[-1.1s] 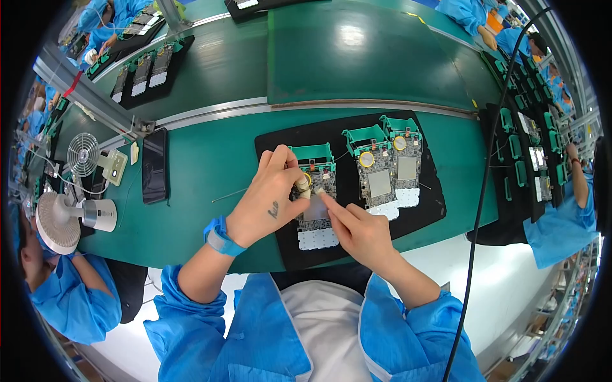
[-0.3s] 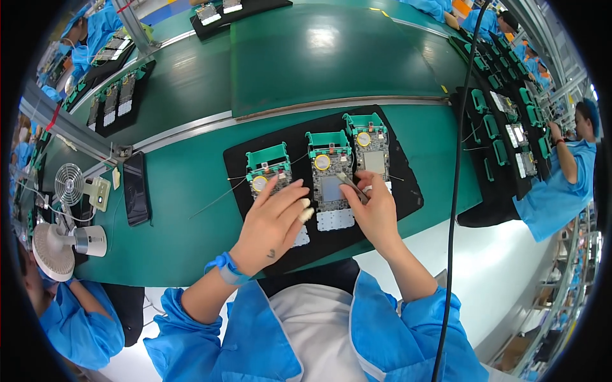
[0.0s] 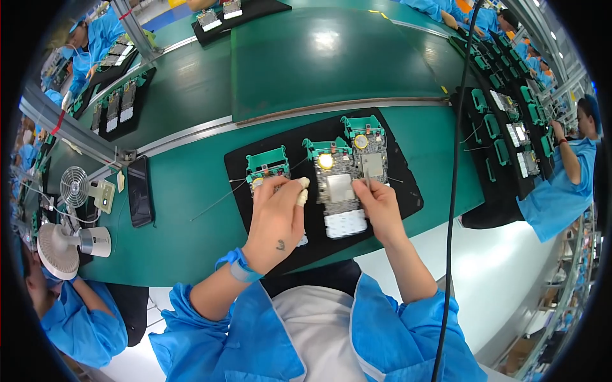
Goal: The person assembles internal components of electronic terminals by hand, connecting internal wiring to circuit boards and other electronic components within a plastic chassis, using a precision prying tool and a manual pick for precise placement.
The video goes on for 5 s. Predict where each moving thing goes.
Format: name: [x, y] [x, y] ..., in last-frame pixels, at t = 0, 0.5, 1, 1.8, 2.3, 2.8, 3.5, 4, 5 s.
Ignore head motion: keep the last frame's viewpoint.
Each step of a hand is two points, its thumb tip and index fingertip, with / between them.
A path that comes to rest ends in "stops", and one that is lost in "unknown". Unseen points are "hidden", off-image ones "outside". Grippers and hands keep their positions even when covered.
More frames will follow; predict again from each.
circuit board with green plastic chassis: [337, 185] [343, 191] [314, 172] stops
circuit board with green plastic chassis: [369, 158] [369, 158] [369, 158] [369, 158] [369, 158] [369, 158] [380, 178] [391, 180] [380, 178]
thin metal prying tool with pale tip: [368, 179] [373, 184] [336, 192] [347, 189] [345, 189] [333, 193] [395, 165] [398, 164] [403, 172]
left hand: [302, 205]/[306, 184] [313, 193]/[313, 179] [316, 195]/[321, 183] [318, 196]/[315, 182] [316, 195]/[311, 183] [315, 197]/[311, 181] [360, 171]/[371, 154] [367, 177]/[376, 159] [359, 175]/[361, 163]
right hand: [351, 183]/[345, 189] [359, 185]/[349, 192] [340, 195]/[337, 184] [356, 205]/[347, 181] [352, 207]/[344, 184] [344, 212]/[337, 188] [391, 167]/[380, 172] [394, 168]/[383, 175] [386, 179]/[383, 175]

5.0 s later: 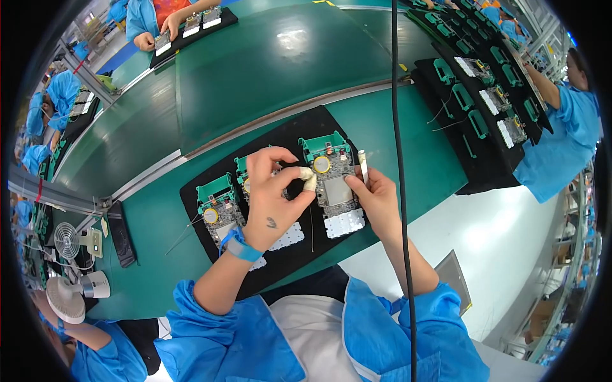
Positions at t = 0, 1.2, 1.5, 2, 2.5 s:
thin metal prying tool with pale tip: [364, 169] [345, 171] [348, 181] [329, 189] [335, 193]
right hand: [345, 181]/[343, 176] [356, 187]/[350, 166] [356, 197]/[348, 172] [340, 205]/[331, 179] [347, 209]/[333, 181]

